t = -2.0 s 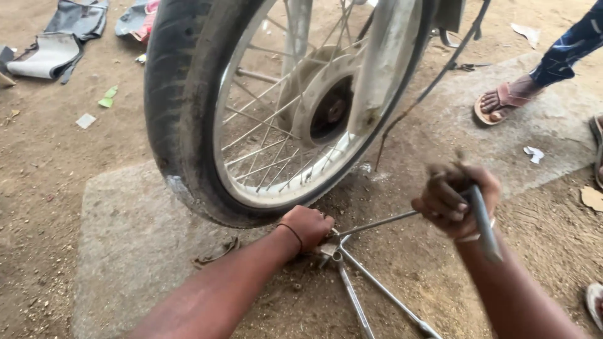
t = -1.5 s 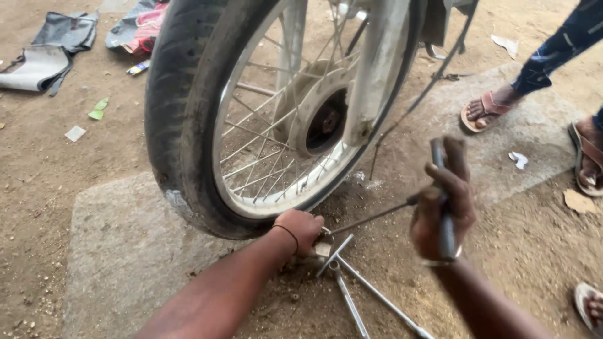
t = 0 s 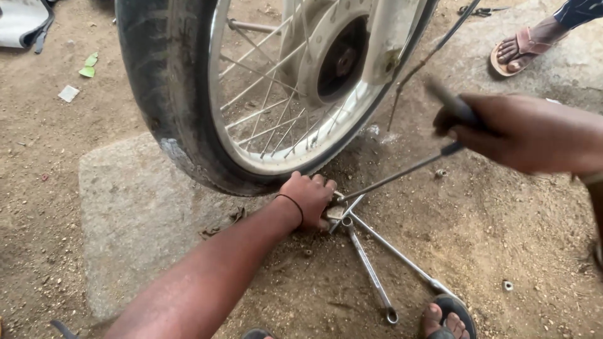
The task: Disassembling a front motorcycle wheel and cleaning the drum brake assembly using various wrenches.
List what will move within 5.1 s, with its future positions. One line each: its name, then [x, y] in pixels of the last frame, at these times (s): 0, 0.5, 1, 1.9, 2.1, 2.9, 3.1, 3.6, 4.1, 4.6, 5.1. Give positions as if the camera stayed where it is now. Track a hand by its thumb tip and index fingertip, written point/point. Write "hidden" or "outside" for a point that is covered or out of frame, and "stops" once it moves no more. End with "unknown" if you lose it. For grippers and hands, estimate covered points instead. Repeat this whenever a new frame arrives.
T-handle socket wrench with black grip: [433, 158] [419, 167] [404, 148] [420, 147] [421, 165] [464, 227] [486, 221] [487, 231] [531, 252] [469, 235] [446, 228]
round metal drum brake plate with lever: [331, 208] [331, 209] [329, 209] [335, 213] [332, 212] [323, 205] [331, 201] [370, 218] [383, 225] stops
left hand: [325, 229]/[326, 191] [324, 224]/[326, 189] [326, 229]/[322, 191] [322, 205]/[332, 183] [325, 204]/[333, 182] [317, 193]/[334, 185] [321, 193]/[326, 173] [362, 225]/[336, 210] [362, 225]/[351, 223] [361, 221]/[354, 228] [359, 224]/[353, 228]
right hand: [445, 118]/[422, 128] [511, 104]/[456, 109] [413, 137]/[409, 126] [460, 123]/[454, 116] [515, 107]/[484, 105] [421, 272]/[430, 266] [475, 227]/[468, 214] [477, 263]/[472, 249] [574, 243]/[543, 248] [584, 240]/[519, 249] [524, 240]/[489, 255]

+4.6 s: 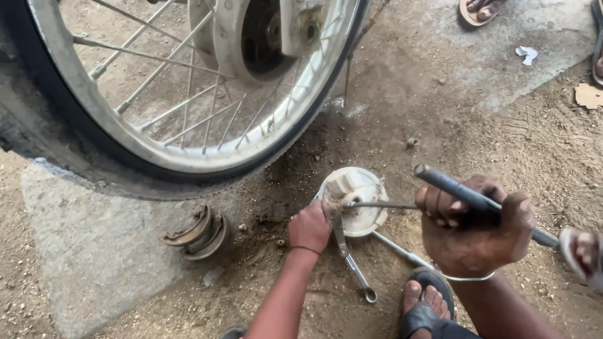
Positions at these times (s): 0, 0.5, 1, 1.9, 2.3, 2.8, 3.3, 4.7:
T-handle socket wrench with black grip: [415, 205] [393, 200] [394, 208] [406, 206] [407, 204] [404, 205] [406, 203] [409, 211]
left hand: [327, 200]/[323, 209] [324, 204]/[320, 209] [330, 209]/[324, 218] [325, 211]/[327, 224] [335, 220]/[330, 227] [330, 213]/[334, 231] [324, 211]/[335, 223] [324, 213]/[336, 231]
right hand: [532, 197]/[465, 215] [471, 203]/[438, 225] [481, 205]/[448, 225] [511, 204]/[468, 226] [507, 201]/[468, 224] [501, 201]/[463, 222] [505, 192]/[465, 216] [516, 216]/[481, 232]

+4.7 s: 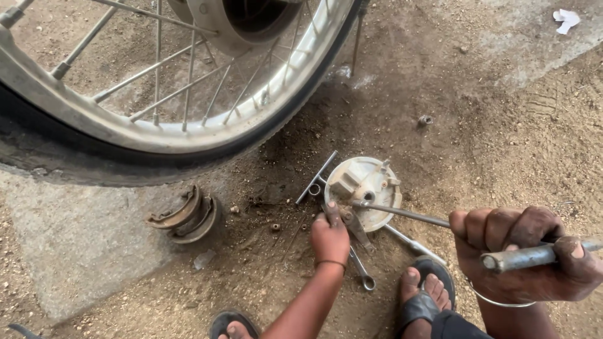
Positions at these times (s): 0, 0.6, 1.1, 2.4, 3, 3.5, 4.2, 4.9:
T-handle socket wrench with black grip: [435, 220] [433, 221] [440, 226] [479, 227] [591, 206] [488, 232] [463, 234] [435, 243]
round metal drum brake plate with lever: [363, 194] [360, 194] [364, 195] [371, 198] [378, 172] [350, 151] [354, 147] [358, 153]
left hand: [332, 206]/[344, 225] [334, 209]/[342, 228] [332, 206]/[343, 223] [364, 197]/[324, 188] [377, 189]/[373, 187] [363, 172]/[351, 174] [404, 173]/[405, 175] [399, 176]/[373, 159]
right hand: [577, 242]/[525, 254] [572, 236]/[524, 253] [588, 253]/[535, 268] outside/[594, 272] outside [555, 277]/[557, 269] [514, 266]/[497, 248] [462, 299]/[456, 255]

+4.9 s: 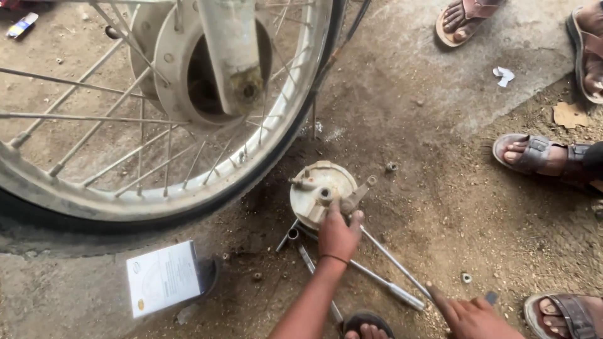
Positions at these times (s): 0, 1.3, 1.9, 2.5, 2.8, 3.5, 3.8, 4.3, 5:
T-handle socket wrench with black grip: [410, 277] [445, 244] [439, 246] [439, 259] [432, 250] [442, 244] [438, 229] stops
round metal drum brake plate with lever: [323, 195] [328, 186] [331, 182] [325, 185] [328, 184] [328, 183] [329, 178] stops
left hand: [362, 216]/[339, 200] [351, 199]/[347, 188] [356, 198]/[349, 185] [353, 207]/[343, 187] [368, 205]/[343, 185] [372, 200]/[345, 184] [392, 194]/[347, 180] [385, 194]/[346, 182] [390, 190]/[344, 184]
right hand: [440, 334]/[430, 289] [494, 277]/[484, 266] [516, 274]/[525, 283] [490, 301]/[479, 270] [488, 294]/[454, 254] [477, 275]/[478, 276] [477, 260]/[486, 254] [481, 260]/[481, 258] [476, 257]/[478, 257]

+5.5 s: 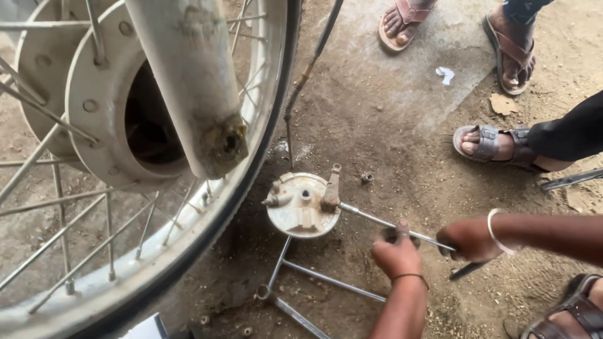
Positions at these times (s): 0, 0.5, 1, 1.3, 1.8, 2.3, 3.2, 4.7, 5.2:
T-handle socket wrench with black grip: [419, 236] [419, 232] [419, 233] [424, 239] [424, 238] [423, 232] [424, 227] [424, 225] [424, 233]
left hand: [401, 221]/[404, 229] [398, 223]/[403, 219] [385, 217]/[395, 221] [387, 223]/[393, 227] [388, 215]/[391, 217] [383, 216]/[393, 212] [379, 207]/[383, 210] [370, 206]/[378, 203] [366, 208]/[375, 206]
right hand: [455, 260]/[451, 256] [456, 262]/[453, 250] [454, 254]/[449, 241] [464, 257]/[439, 250] [460, 271]/[458, 257] [455, 262]/[456, 255] [458, 248]/[450, 244] [460, 248]/[458, 242] [459, 257]/[454, 255]

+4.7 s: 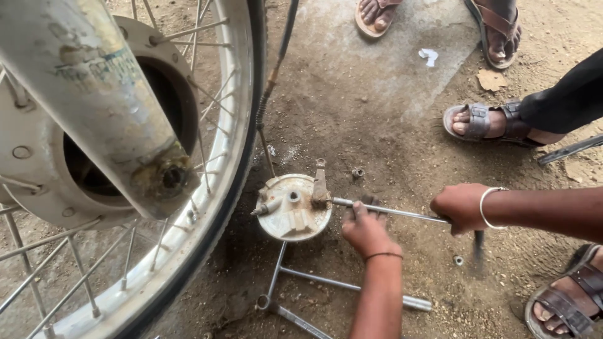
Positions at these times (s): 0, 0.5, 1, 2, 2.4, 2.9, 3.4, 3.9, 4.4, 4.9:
T-handle socket wrench with black grip: [415, 216] [416, 224] [411, 227] [416, 213] [415, 209] [415, 212] [417, 220] [418, 218] [430, 242] [423, 279]
left hand: [359, 202]/[366, 198] [355, 204]/[364, 202] [349, 206]/[356, 202] [342, 203]/[349, 192] [335, 201]/[342, 198] [337, 201]/[347, 193] [336, 202]/[346, 197] [333, 202]/[346, 198] [330, 225]/[343, 222] [323, 263]/[330, 256]
right hand: [453, 234]/[452, 229] [453, 244]/[448, 242] [453, 250]/[446, 250] [463, 225]/[464, 225] [461, 214]/[453, 215] [457, 223]/[452, 220] [455, 238]/[453, 239] [453, 228]/[465, 230] [459, 256]/[470, 256] [340, 261]/[335, 247]

